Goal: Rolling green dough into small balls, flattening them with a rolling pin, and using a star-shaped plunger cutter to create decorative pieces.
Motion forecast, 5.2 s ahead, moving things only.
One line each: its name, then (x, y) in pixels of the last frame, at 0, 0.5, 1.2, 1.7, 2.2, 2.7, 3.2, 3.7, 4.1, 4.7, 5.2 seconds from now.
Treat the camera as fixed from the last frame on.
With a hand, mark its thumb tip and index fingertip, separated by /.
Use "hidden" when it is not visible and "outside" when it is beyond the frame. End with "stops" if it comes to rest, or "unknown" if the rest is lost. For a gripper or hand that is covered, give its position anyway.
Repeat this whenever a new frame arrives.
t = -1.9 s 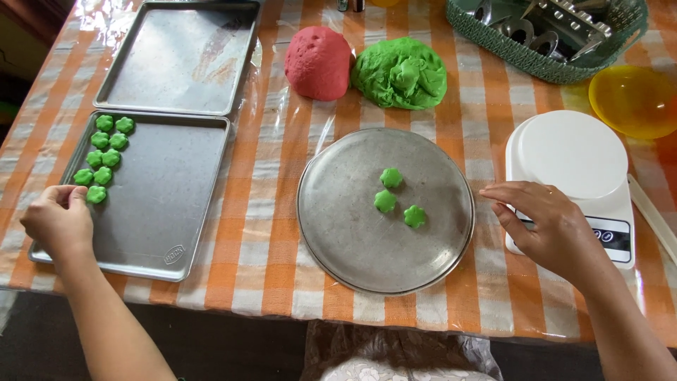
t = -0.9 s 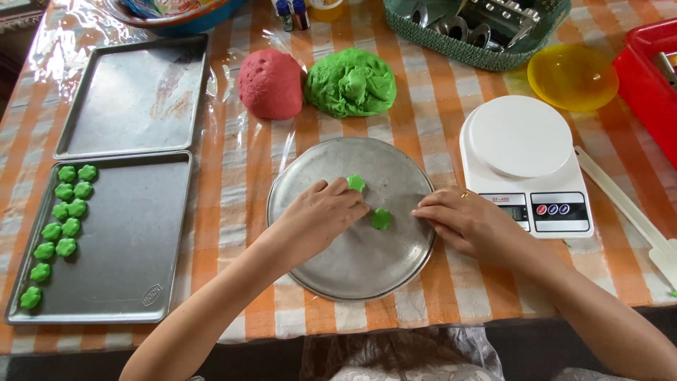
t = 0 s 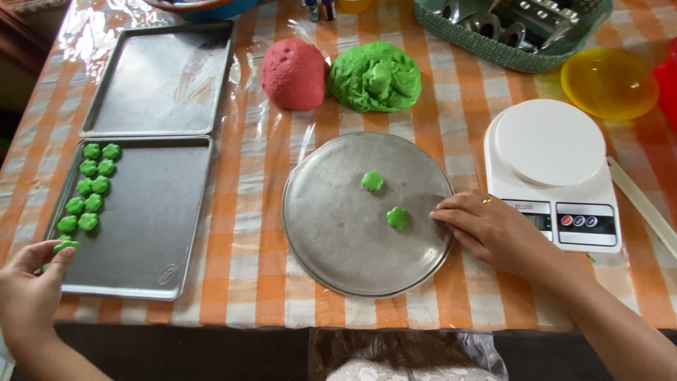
green flower-shaped dough piece: (67, 247) (81, 244) (82, 242) (67, 259) stops
green flower-shaped dough piece: (372, 181) (372, 181) (372, 181) (372, 181) (372, 187) (115, 219) (60, 266) (63, 267) (65, 269) stops
left hand: (73, 247)/(65, 244) (80, 240)/(71, 239) (87, 249)/(78, 243) (322, 185)/(339, 176) (366, 189)/(373, 186) (126, 228)/(112, 216) (64, 265)/(49, 266) (54, 268)/(48, 264) (46, 275)/(45, 267) (386, 225)/(401, 216) (394, 227)/(391, 220)

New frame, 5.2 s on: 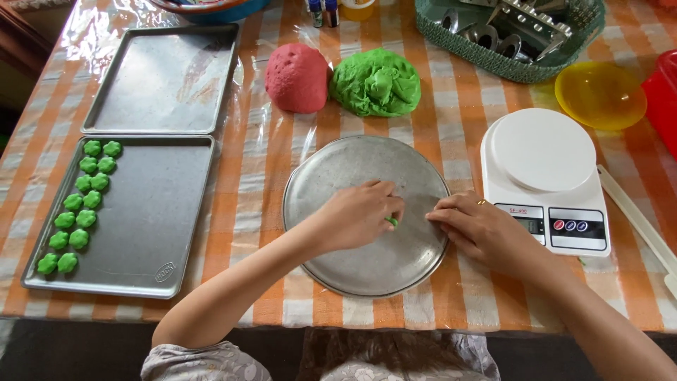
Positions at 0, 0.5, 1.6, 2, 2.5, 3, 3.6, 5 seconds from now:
green flower-shaped dough piece: (392, 221) (134, 135) (128, 147) stops
left hand: (390, 224)/(386, 218) (134, 130)/(128, 130) (111, 145)/(118, 140) (323, 100)/(321, 68) (393, 96)/(395, 76) (366, 100)/(374, 62) (383, 117)/(388, 70) (365, 95)/(375, 91)
right hand: (445, 230)/(427, 219) (443, 230)/(426, 217) (444, 229)/(425, 215) (444, 231)/(428, 222) (447, 234)/(430, 220) (370, 115)/(375, 62) (407, 81)/(395, 74) (433, 112)/(422, 107)

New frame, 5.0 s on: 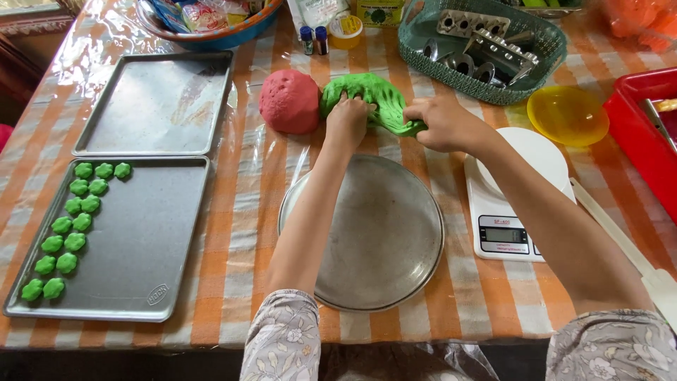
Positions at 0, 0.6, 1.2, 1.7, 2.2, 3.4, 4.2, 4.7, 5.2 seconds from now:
fist-sized green dough chunk: hidden hidden hidden hidden (407, 116) (448, 149) (517, 157) (525, 156) (525, 156)
left hand: (356, 118)/(365, 113) (357, 113)/(362, 111) (352, 121)/(375, 111) (354, 128)/(372, 109) (396, 139)/(403, 103) (373, 114)/(404, 103) (378, 109)/(401, 100) (312, 135)/(325, 119) (319, 152)/(330, 144)
right hand: (421, 132)/(410, 128) (388, 132)/(408, 109) (410, 126)/(411, 125) (419, 126)/(405, 121) (389, 133)/(409, 123) (438, 149)/(444, 150) (522, 135)/(523, 118) (612, 211)/(617, 205) (610, 226)/(623, 220)

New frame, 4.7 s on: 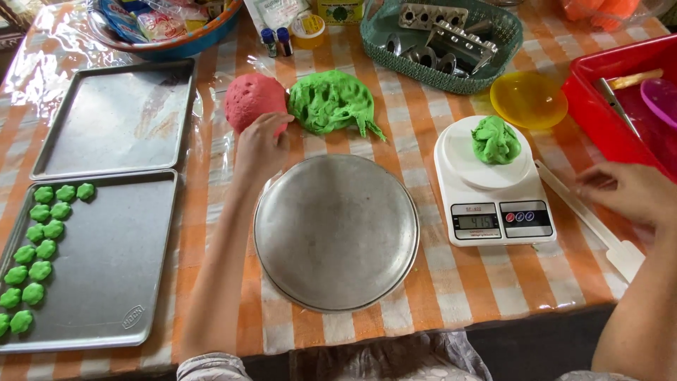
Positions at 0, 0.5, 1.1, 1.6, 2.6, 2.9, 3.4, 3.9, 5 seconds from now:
white plastic spatula: (590, 220) (594, 208) (594, 208) (618, 197) (599, 212) stops
left hand: (281, 137)/(293, 119) (292, 153)/(302, 144) (294, 154)/(303, 143) (293, 151)/(302, 142) (488, 125)/(497, 128) (482, 116)/(490, 115) (467, 134)/(474, 133) (395, 70)/(395, 57) (322, 110)/(330, 103)
right hand: (577, 187)/(582, 181) (577, 201)/(588, 194) (580, 199)/(595, 193) (614, 179)/(614, 179) (487, 147)/(512, 125) (484, 141)/(503, 136) (482, 145)/(498, 139) (481, 147)/(497, 142) (577, 106)/(569, 136)

